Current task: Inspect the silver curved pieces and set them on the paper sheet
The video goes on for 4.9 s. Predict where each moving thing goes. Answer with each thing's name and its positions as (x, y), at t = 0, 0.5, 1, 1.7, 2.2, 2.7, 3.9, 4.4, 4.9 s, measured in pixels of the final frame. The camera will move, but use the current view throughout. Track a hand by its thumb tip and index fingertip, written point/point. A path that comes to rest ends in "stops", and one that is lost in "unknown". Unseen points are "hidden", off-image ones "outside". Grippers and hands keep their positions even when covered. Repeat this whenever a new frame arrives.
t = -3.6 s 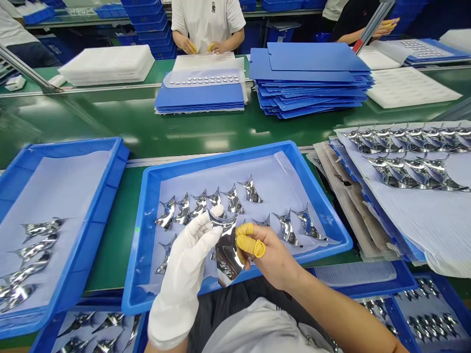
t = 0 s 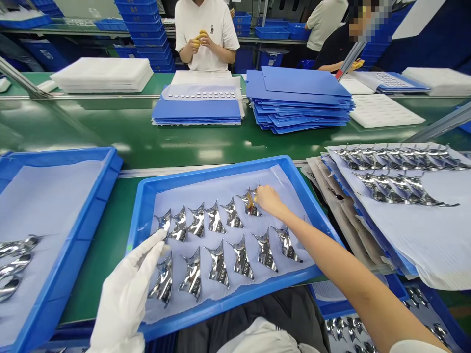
silver curved piece: (163, 279) (165, 283) (174, 287) (151, 336) (148, 287) (189, 265) (208, 305) (200, 302) (199, 307)
silver curved piece: (163, 224) (163, 224) (163, 224) (155, 233) (161, 225) stops
left hand: (165, 244)/(162, 233) (175, 255)/(170, 257) (166, 265)/(166, 257) (137, 305)/(149, 288) (128, 270)/(132, 256) (203, 275)/(187, 230) (196, 264)/(197, 246) (195, 261)/(202, 242) unknown
right hand: (253, 197)/(258, 193) (243, 222)/(245, 224) (224, 240)/(221, 250) (157, 217)/(157, 223) (149, 268)/(161, 283) (201, 277)/(202, 290) (215, 275)/(223, 289) (213, 277)/(221, 291) (203, 300)/(216, 301)

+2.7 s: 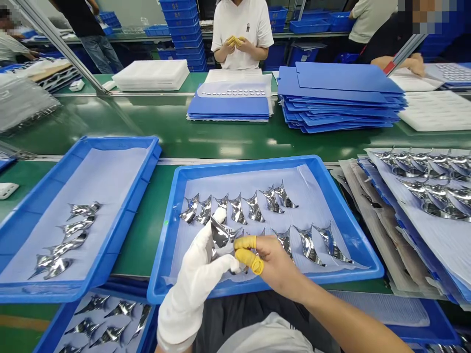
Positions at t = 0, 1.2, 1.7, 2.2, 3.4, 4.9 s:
silver curved piece: (224, 240) (246, 275) (243, 269) (246, 270) (260, 254) (303, 189)
left hand: (234, 253)/(219, 213) (228, 242)/(228, 228) (230, 238)/(234, 224) unknown
right hand: (235, 252)/(234, 264) (248, 253)/(253, 268) (247, 253)/(251, 269) (239, 270)/(248, 275) (257, 265)/(252, 275) (294, 189)/(300, 189)

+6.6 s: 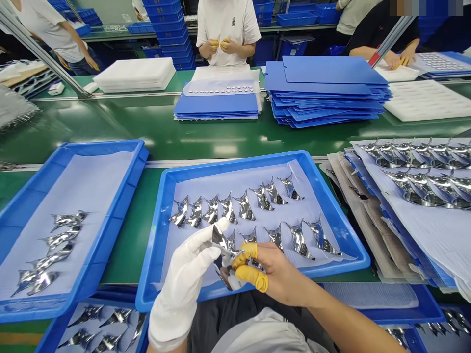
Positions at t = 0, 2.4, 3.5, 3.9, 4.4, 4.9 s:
silver curved piece: (227, 259) (233, 266) (261, 250) (251, 251) (219, 252) (169, 258)
left hand: (214, 244)/(216, 224) (223, 231)/(231, 230) (228, 251)/(224, 231) (222, 239)/(223, 230) (194, 241)/(196, 237) (153, 252)/(158, 241)
right hand: (237, 271)/(236, 278) (233, 261)/(239, 266) (246, 258)/(248, 268) (241, 265)/(237, 270) (224, 267)/(223, 271) (183, 264)/(181, 274)

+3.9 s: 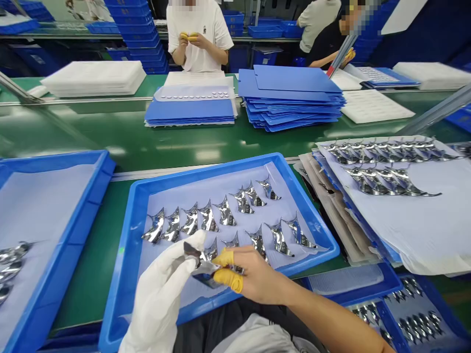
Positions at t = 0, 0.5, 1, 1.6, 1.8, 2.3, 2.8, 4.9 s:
silver curved piece: (204, 267) (194, 268) (153, 278) (146, 282) stops
silver curved piece: (211, 249) (211, 249) (211, 249) (211, 249) (203, 267) (163, 286) (172, 275) outside
left hand: (195, 252)/(197, 241) (165, 258)/(171, 252) (116, 278)/(124, 264) (122, 267)/(134, 256) (145, 258)/(154, 247) (176, 266)/(182, 241) (181, 268)/(182, 242) unknown
right hand: (214, 277)/(211, 282) (202, 280)/(201, 285) (159, 284)/(156, 296) (207, 254)/(202, 255) (212, 247)/(205, 248) (190, 265)/(173, 264) (192, 291)/(189, 293) (399, 175)/(404, 169)

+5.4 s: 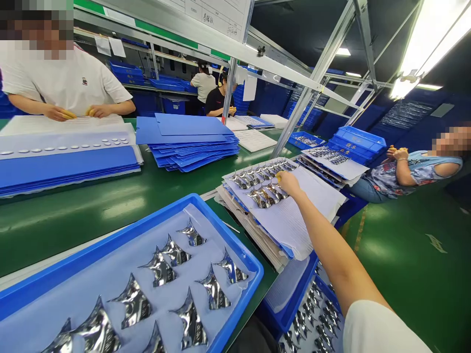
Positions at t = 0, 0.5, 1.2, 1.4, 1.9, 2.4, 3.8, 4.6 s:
silver curved piece: (280, 187) (240, 217) stops
silver curved piece: (155, 341) (155, 341) outside outside outside outside hidden hidden

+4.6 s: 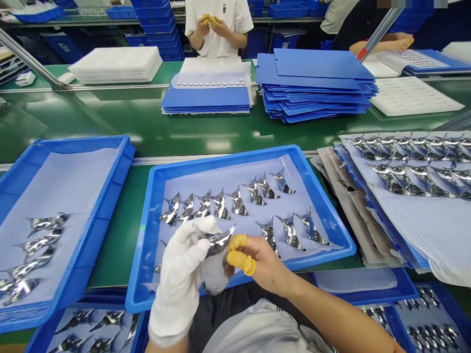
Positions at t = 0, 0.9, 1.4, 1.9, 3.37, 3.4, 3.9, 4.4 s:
silver curved piece: (218, 257) (179, 263) (179, 254) (187, 243) (187, 243) (187, 243) hidden hidden
silver curved piece: (268, 233) (268, 233) (268, 233) (265, 231) (232, 247) (231, 244) (231, 258) (229, 257)
left hand: (204, 238)/(203, 224) (190, 236)/(197, 224) (131, 246)/(140, 233) (146, 240)/(151, 229) unknown
right hand: (227, 257)/(232, 263) (209, 269)/(215, 276) (192, 253)/(188, 253) (242, 232)/(239, 237) (239, 240)/(245, 251) (239, 240)/(245, 251) (238, 238)/(243, 253) (236, 236)/(240, 250)

